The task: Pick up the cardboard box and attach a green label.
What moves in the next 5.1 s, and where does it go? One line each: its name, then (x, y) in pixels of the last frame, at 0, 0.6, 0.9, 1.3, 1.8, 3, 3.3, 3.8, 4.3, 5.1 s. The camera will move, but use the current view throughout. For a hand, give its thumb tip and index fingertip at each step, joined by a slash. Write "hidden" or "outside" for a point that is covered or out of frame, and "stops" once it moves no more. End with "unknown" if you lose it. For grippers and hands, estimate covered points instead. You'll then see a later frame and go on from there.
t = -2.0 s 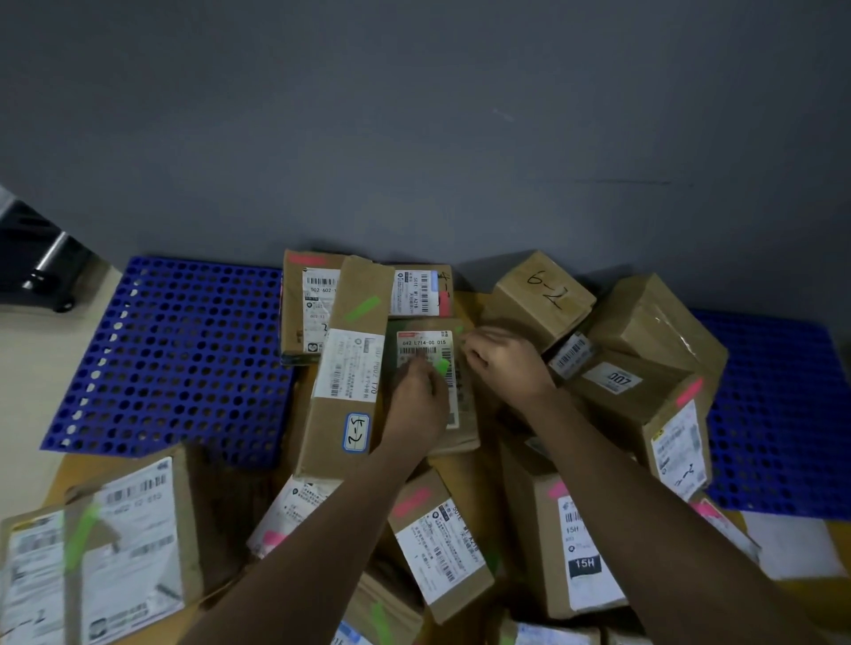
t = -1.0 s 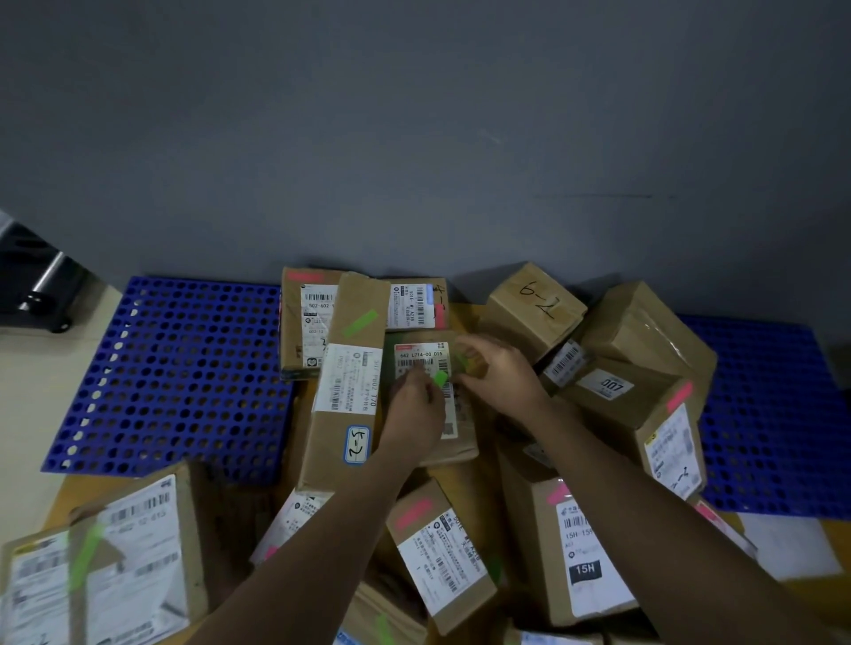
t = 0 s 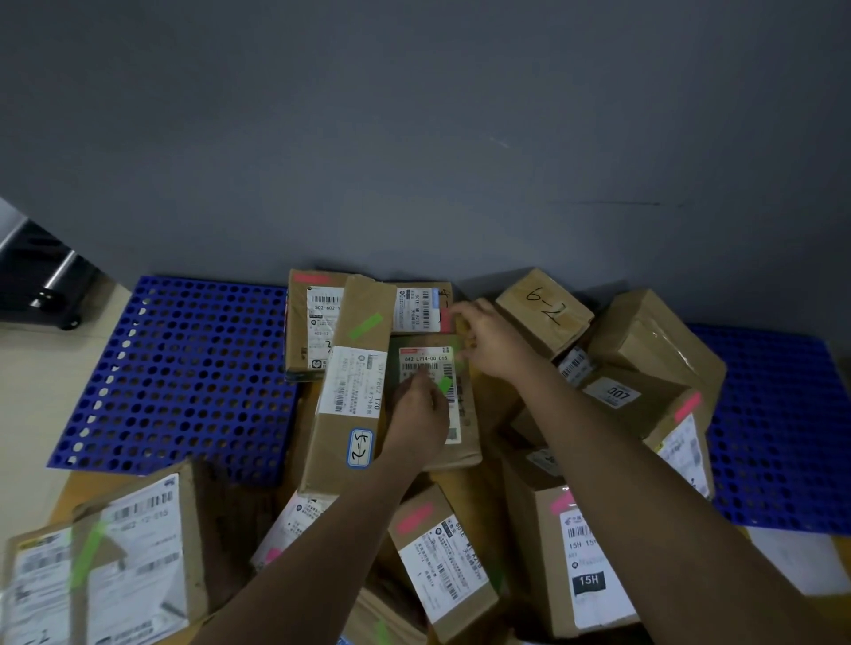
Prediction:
cardboard box with 15H label and pink tag: (569, 548) (569, 548) (569, 548) (569, 548) (569, 548) (569, 548) (569, 548) (592, 547) (582, 511) (500, 542)
cardboard box marked 2-2 with pink tag: (652, 426) (652, 426) (652, 426) (652, 426) (652, 426) (652, 426) (652, 426) (626, 421) (651, 416) (579, 511)
pad of green sticky labels: (444, 384) (443, 384) (442, 382) (442, 380) (475, 482) outside stops
green sticky label: (461, 332) (459, 350) (455, 355) (454, 353) (457, 356) (457, 356) (457, 356) (457, 356) (457, 356) hidden
left hand: (435, 389)/(427, 358) (434, 388)/(425, 361) (434, 386)/(427, 362) (432, 387)/(433, 375) (480, 480)/(476, 496) (456, 596)/(463, 598) (510, 508)/(514, 493) (590, 515)/(508, 452) (571, 454)/(487, 397) (513, 463)/(405, 385)
right hand: (459, 352)/(443, 308) (458, 370)/(451, 357) (466, 389)/(450, 345) (460, 396)/(447, 342) (485, 481)/(476, 481) outside (606, 548)/(604, 541) (646, 488)/(683, 468) (664, 472)/(745, 404) (596, 613)/(613, 470)

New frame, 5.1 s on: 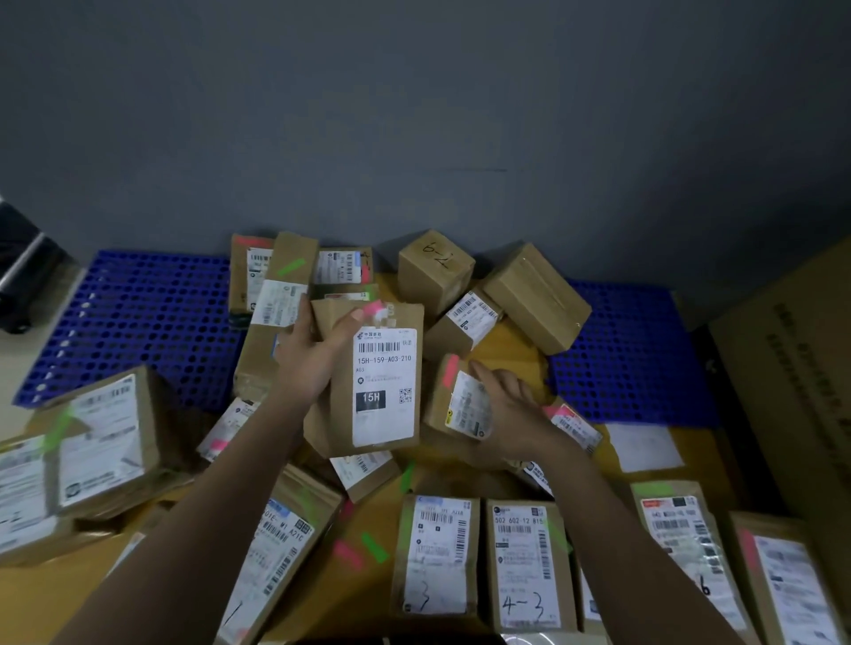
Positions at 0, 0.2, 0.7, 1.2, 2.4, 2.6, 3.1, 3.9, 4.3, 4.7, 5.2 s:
cardboard box with 15H label and pink tag: (370, 376) (367, 363) (413, 297) (425, 298) (357, 325) (348, 335) (344, 327) stops
cardboard box marked 2-2 with pink tag: (463, 403) (453, 417) stops
cardboard box marked 5-2: (537, 297) (537, 297) (537, 292) (542, 253) (476, 303) (483, 312) (556, 352) (516, 354) stops
pad of green sticky labels: (375, 548) (375, 548) (375, 548) (375, 548) (375, 548) (375, 548) (375, 548) (375, 548) (375, 548) (378, 554) (393, 517)
left hand: (366, 307)/(312, 291) (368, 290)/(314, 274) (409, 233)/(382, 236) (416, 235)/(396, 240) (345, 255)/(332, 281) (343, 286)/(342, 250) (470, 387)/(469, 356) (444, 386)/(448, 364) (390, 480)/(387, 491) (370, 554)/(375, 526) (364, 529)/(374, 508)
right hand: (457, 450)/(474, 356) (452, 395)/(474, 339) (499, 326)/(538, 274) (527, 286)/(565, 250) (495, 281)/(518, 274) (504, 290)/(522, 285) (586, 339)/(595, 338) (544, 345)/(553, 344) (442, 445)/(433, 439) (406, 510)/(402, 499) (411, 505)/(407, 489)

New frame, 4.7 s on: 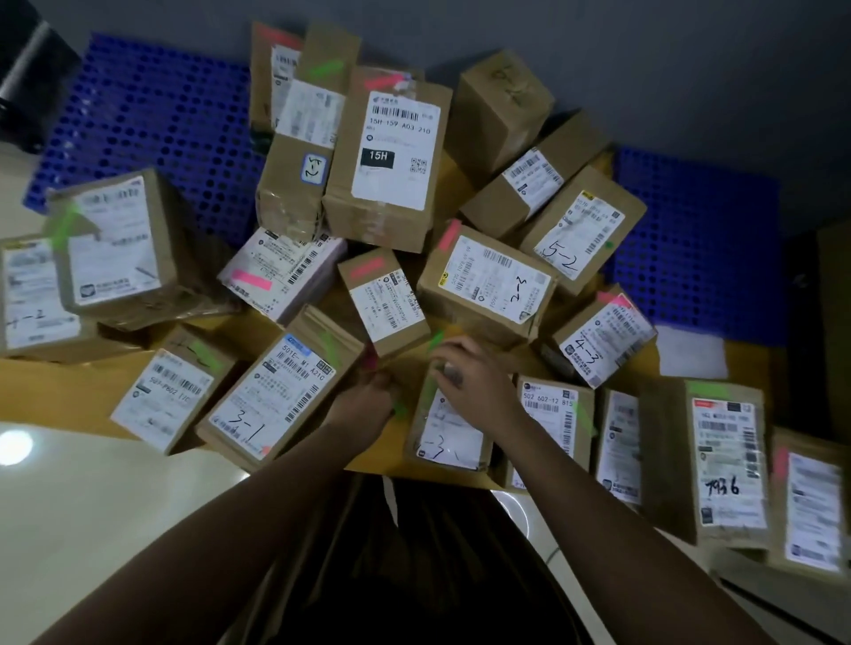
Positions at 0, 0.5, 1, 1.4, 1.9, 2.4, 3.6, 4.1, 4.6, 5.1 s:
pad of green sticky labels: (398, 408) (419, 376) (445, 336) (472, 295) (579, 210) (591, 187) (607, 184) (596, 169) (602, 180) (609, 188)
green sticky label: hidden hidden hidden hidden hidden hidden hidden (640, 191) (624, 201) (629, 205)
left hand: (391, 406)/(397, 383) (386, 384)/(397, 368) (389, 378)/(396, 356) (462, 287)/(461, 285) (594, 189)/(587, 190) (596, 174)/(601, 181) (607, 186)/(614, 190) (597, 173)/(597, 178) (603, 179)/(608, 184) (608, 184)/(619, 189)
right hand: (434, 371)/(430, 361) (439, 367)/(436, 353) (439, 360)/(431, 337) (481, 301)/(468, 285) (590, 213)/(585, 217) (598, 193)/(598, 187) (624, 184)/(622, 180) (653, 195)/(656, 198) (635, 202)/(644, 199) (633, 203)/(635, 199)

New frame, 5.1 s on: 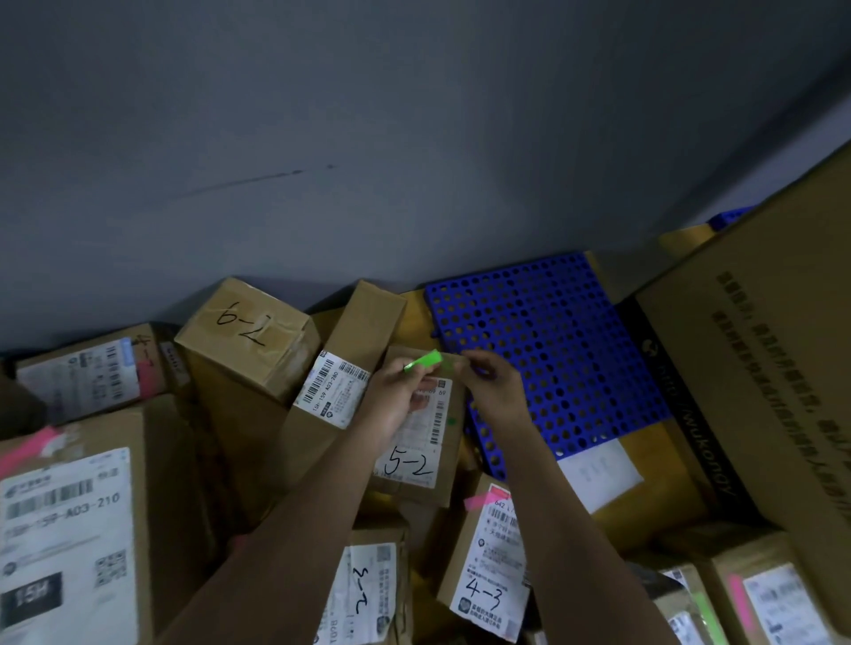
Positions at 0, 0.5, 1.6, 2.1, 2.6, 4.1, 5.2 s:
pad of green sticky labels: (424, 362) (418, 358) (432, 360) (421, 361) (420, 362) outside outside
left hand: (421, 361)/(434, 363) (418, 363)/(429, 363) (425, 361)/(438, 365) (418, 366)/(429, 366) (416, 369)/(426, 367) outside (310, 488)/(301, 447)
right hand: (458, 361)/(459, 354) (467, 364)/(466, 361) (447, 359)/(459, 353) (437, 361)/(453, 358) (453, 360)/(455, 362) outside (398, 466)/(376, 481)

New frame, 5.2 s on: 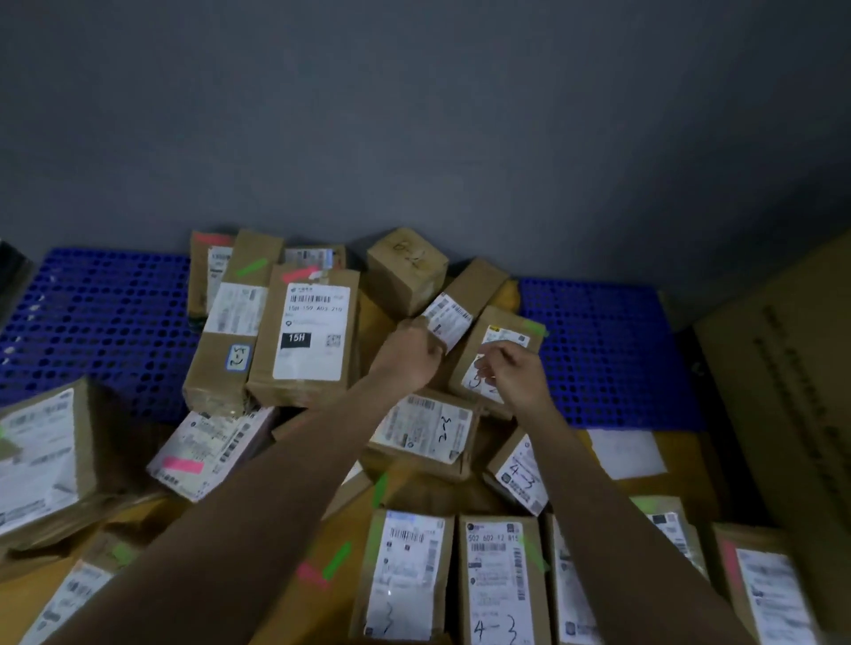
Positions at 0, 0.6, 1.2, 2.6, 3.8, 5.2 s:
small cardboard box marked 6-2 and 2-11: (406, 269) (412, 264) (464, 244) (545, 333) (482, 340) (482, 343)
long narrow cardboard box: (453, 314) (453, 314) (453, 314) (454, 308) (436, 264) (464, 265)
left hand: (441, 341)/(437, 322) (439, 281)/(392, 215) (442, 260)/(393, 209) (457, 339)/(418, 307) (437, 310)/(393, 262) (433, 277)/(445, 197)
right hand: (492, 353)/(476, 356) (478, 321)/(467, 320) (479, 241)/(483, 232) (571, 328)/(552, 331) (513, 317)/(527, 317) (493, 299)/(506, 220)

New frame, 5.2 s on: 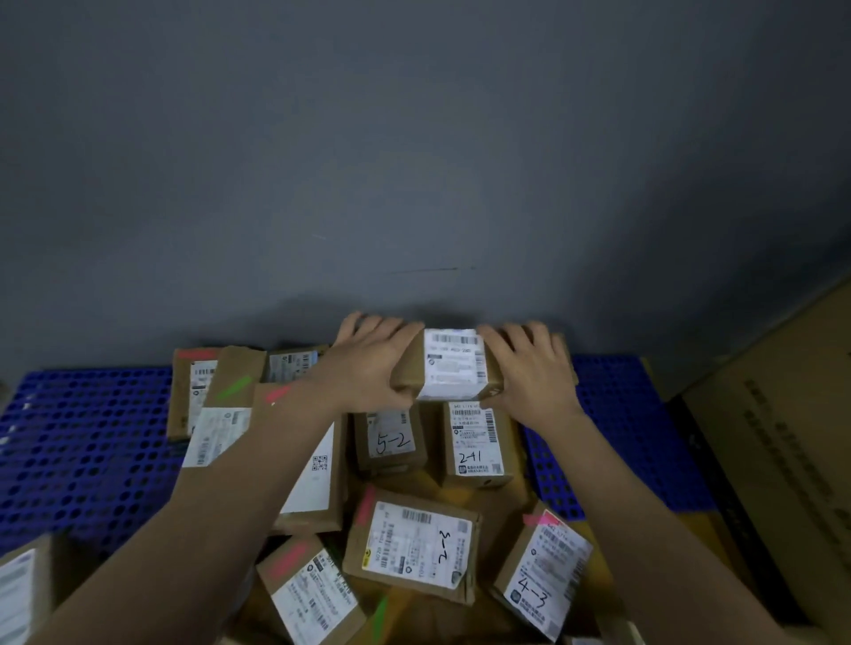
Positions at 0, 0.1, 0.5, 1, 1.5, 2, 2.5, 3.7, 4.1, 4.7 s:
long narrow cardboard box: (449, 364) (454, 351) (404, 362) (443, 370) stops
green sticky label: hidden hidden hidden hidden hidden hidden hidden (372, 578) (401, 481) (427, 446)
left hand: (418, 393)/(424, 312) (412, 364)/(407, 288) (365, 385)/(370, 347) (347, 490)/(352, 477) outside outside outside (362, 592)/(363, 596) (388, 484)/(391, 481) (416, 442)/(417, 445)
right hand: (481, 402)/(485, 324) (477, 384)/(487, 313) (433, 386)/(427, 323) (423, 443)/(422, 411) outside outside outside (391, 561)/(383, 560) (419, 483)/(408, 472) (437, 449)/(433, 438)

